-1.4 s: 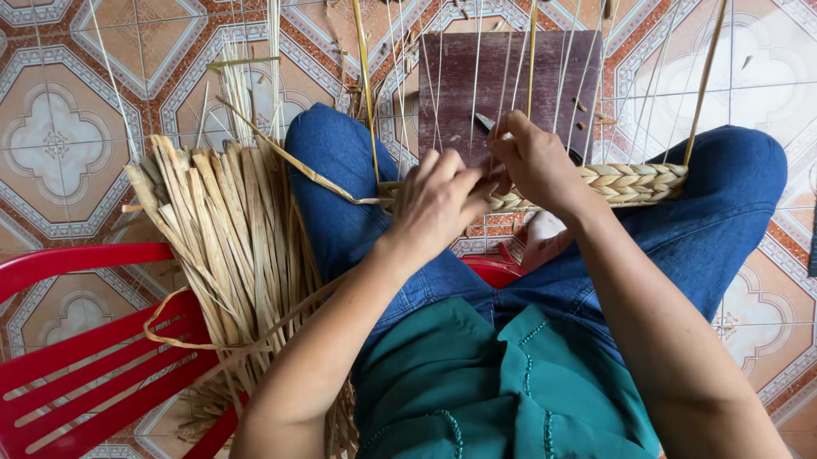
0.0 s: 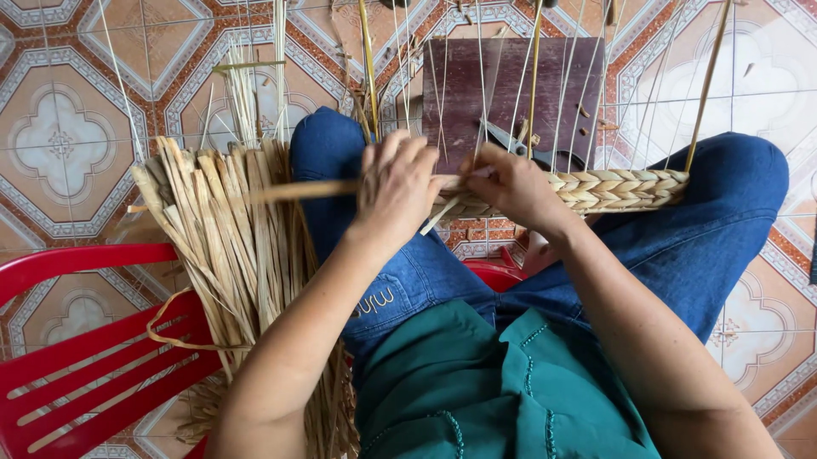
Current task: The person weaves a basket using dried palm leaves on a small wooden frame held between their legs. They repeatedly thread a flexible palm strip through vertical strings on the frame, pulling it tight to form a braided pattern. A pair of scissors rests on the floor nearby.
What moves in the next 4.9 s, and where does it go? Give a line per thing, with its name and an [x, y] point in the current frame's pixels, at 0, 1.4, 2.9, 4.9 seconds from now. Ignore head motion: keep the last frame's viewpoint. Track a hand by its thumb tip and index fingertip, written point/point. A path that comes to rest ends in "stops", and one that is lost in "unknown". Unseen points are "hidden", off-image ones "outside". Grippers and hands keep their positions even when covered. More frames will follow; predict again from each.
pale dried palm strip: [300, 191] [207, 265] [266, 322] [325, 280]
tan dried palm strip: hidden [293, 175] [307, 133] [359, 240]
left hand: [445, 179]/[431, 151] [427, 210]/[432, 204] [421, 182]/[413, 178] [122, 132]/[98, 99]
right hand: [471, 180]/[468, 170] [470, 201]/[455, 173] [447, 178]/[452, 166] [455, 164]/[460, 164]

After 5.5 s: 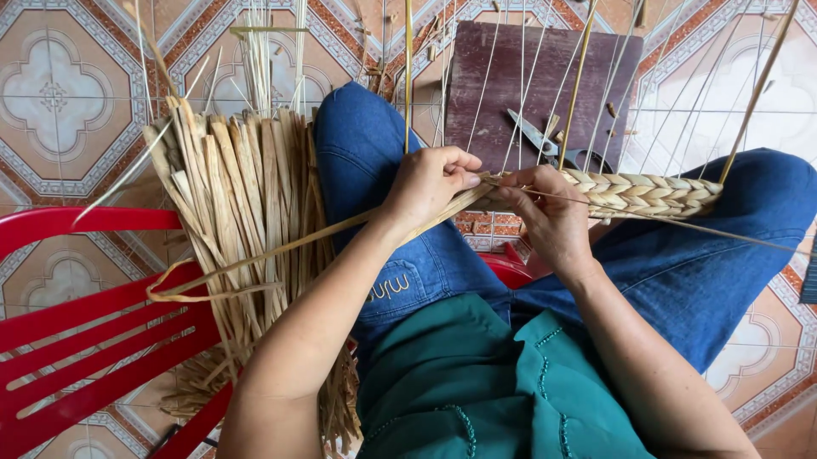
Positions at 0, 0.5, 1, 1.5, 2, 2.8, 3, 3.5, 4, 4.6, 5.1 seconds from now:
pale dried palm strip: [300, 241] [285, 240] [232, 223] [475, 83] [272, 124] [249, 100] [249, 100] [243, 133] [262, 199] [273, 243] [250, 265]
tan dried palm strip: [434, 219] [350, 236] [253, 256] [258, 265] [264, 266] [259, 185] [231, 147] [306, 47] [416, 98] [458, 86] [259, 178]
thin dried palm strip: [638, 215] [520, 95] hidden hidden hidden hidden hidden [410, 58] [452, 66] [297, 75] [253, 191]
left hand: [477, 177]/[476, 164] [466, 183]/[466, 177] [438, 197]/[449, 187] [460, 157]/[470, 158] [426, 167]/[426, 156] [439, 180]/[431, 164] [429, 162]/[414, 145] [435, 150]/[425, 150] [414, 94]/[429, 119] [409, 150]/[401, 147] [379, 207]/[366, 184]
right hand: [502, 193]/[507, 189] [489, 162]/[495, 166] [482, 182]/[481, 160] [480, 162]/[482, 154] [466, 168]/[461, 159] [454, 186]/[444, 170] [450, 172]/[453, 162] [451, 158]/[458, 148] [462, 157]/[464, 155] [441, 166]/[448, 159] [437, 164]/[440, 159]

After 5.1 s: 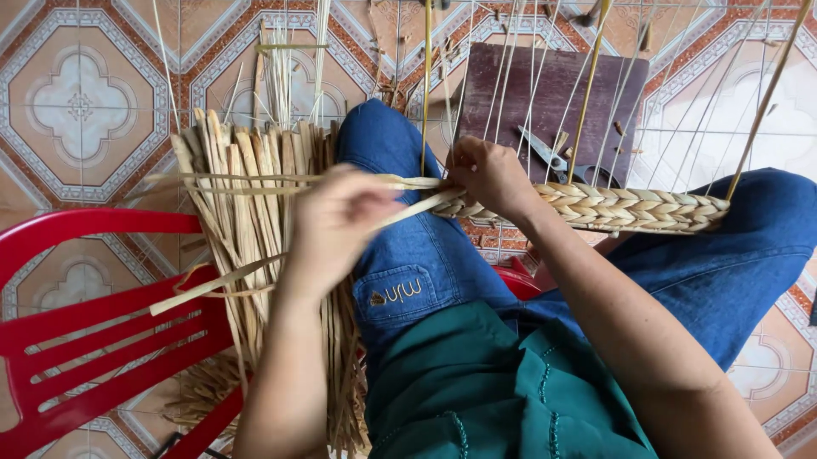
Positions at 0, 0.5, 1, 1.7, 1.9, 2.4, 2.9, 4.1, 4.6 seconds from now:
pale dried palm strip: [274, 260] [240, 142] [420, 78] [352, 83] [312, 78] [390, 175] [279, 172] [443, 60] [417, 45]
tan dried palm strip: [281, 179] [291, 195] [348, 87] [280, 111] [288, 118] [372, 222] [273, 195] [283, 226] [277, 237]
thin dried palm strip: [274, 191] [309, 205] [340, 218] [316, 215] [311, 218] [261, 222] hidden [393, 97] [447, 92]
left hand: [400, 209]/[387, 186] [409, 179]/[402, 177] [438, 158]/[444, 165] [420, 161]/[413, 144] [408, 156]/[409, 156] [386, 172]/[380, 162] [389, 194]/[397, 185] [410, 154]/[394, 97] [416, 154]/[410, 139]
right hand: [453, 171]/[456, 167] [440, 185]/[439, 173] [454, 168]/[458, 156] [444, 174]/[439, 166] [442, 166]/[446, 163] [441, 165]/[443, 165] [427, 181]/[427, 161] [431, 155]/[439, 153] [428, 170]/[428, 161]

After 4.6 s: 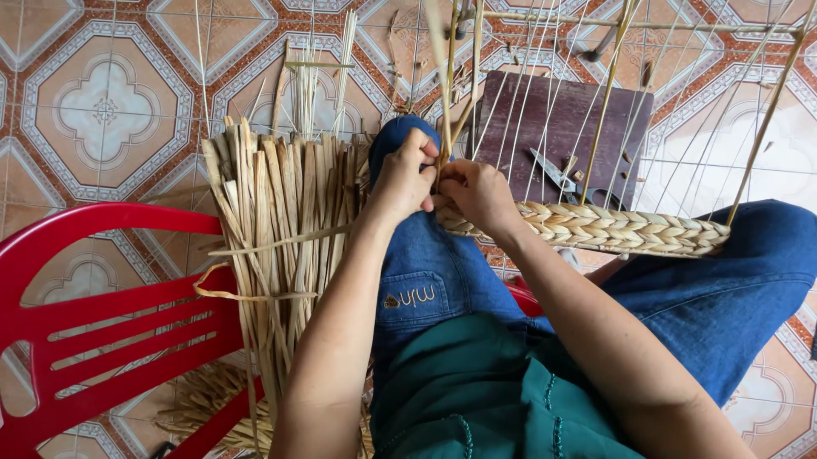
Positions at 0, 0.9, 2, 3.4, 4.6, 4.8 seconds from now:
pale dried palm strip: [440, 64] [422, 116] [312, 197] [357, 151] [592, 228] [572, 224]
tan dried palm strip: [294, 240] [338, 279] [320, 133] [408, 138] [494, 284] [499, 275]
thin dried palm strip: [466, 108] [471, 85] [372, 111] [495, 110] [515, 107] [515, 107]
left hand: [433, 166]/[428, 152] [409, 162]/[415, 169] [424, 211]/[423, 204] [429, 198]/[435, 197] [445, 188]/[454, 180] [443, 176]/[450, 173]
right hand: [443, 182]/[444, 174] [438, 183]/[427, 168] [419, 180]/[427, 173] [464, 166]/[471, 140] [485, 236]/[469, 223] [477, 211]/[475, 182]

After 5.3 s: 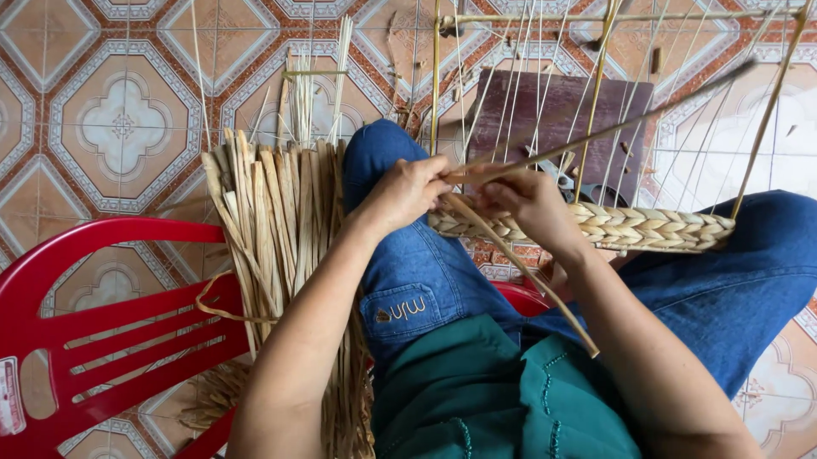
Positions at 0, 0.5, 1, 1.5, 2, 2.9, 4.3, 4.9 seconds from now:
pale dried palm strip: [600, 131] [526, 279] [632, 263] [641, 258] [650, 252] [503, 195] [583, 177] [584, 239]
tan dried palm strip: [523, 270] [482, 231] [532, 262] [556, 160] [518, 107] [529, 230] hidden hidden
left hand: [447, 183]/[448, 176] [450, 171]/[455, 175] [455, 170]/[462, 172] [465, 185]/[467, 180] [457, 180]/[463, 172] [468, 168]/[469, 166] [476, 169]/[469, 156] [472, 174]/[478, 174]
right hand: [484, 189]/[474, 179] [471, 175]/[469, 178] [493, 195]/[508, 186] [500, 181]/[495, 164] [478, 162]/[474, 160] [509, 195]/[536, 196] [498, 202]/[505, 186] [486, 216]/[496, 200]

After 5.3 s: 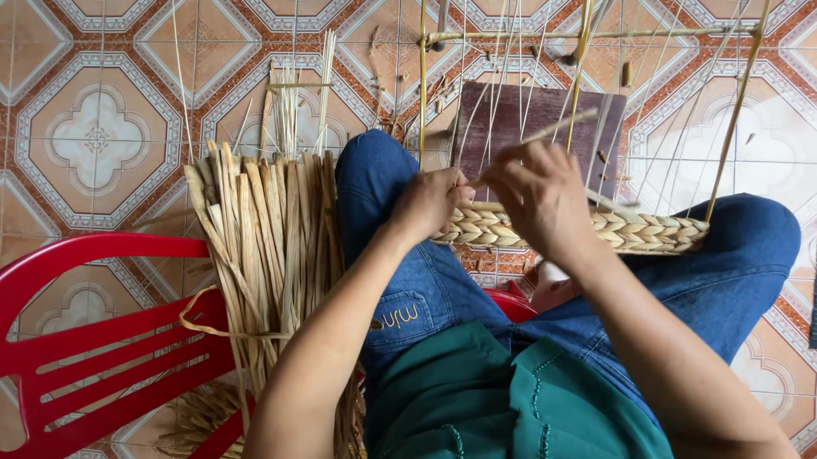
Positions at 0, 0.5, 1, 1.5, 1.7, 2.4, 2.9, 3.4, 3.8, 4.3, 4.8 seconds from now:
pale dried palm strip: [543, 134] [501, 121] [509, 206] [517, 201] [557, 193] [560, 182] [521, 213] [523, 211] [537, 140] [572, 184] [535, 220]
tan dried palm strip: hidden [538, 237] [510, 225] [522, 282] [548, 275] [537, 262] [538, 279] [559, 202] [577, 136] [517, 231] [523, 230]
left hand: [467, 188]/[464, 195] [463, 185]/[466, 182] [474, 178]/[480, 182] [473, 181]/[470, 173] [481, 202]/[482, 199] [477, 196]/[483, 195] [458, 166]/[457, 155] [487, 204]/[490, 174] [495, 194]/[487, 189] [494, 196]/[497, 197] [494, 173]/[500, 171]
right hand: [491, 186]/[492, 174] [528, 155]/[514, 166] [517, 205]/[526, 196] [504, 237]/[507, 230] [529, 201]/[523, 191] [516, 197]/[521, 182] [528, 213]/[553, 204] [527, 220]/[517, 209] [522, 205]/[517, 191] [516, 190]/[519, 185] [545, 211]/[544, 208]

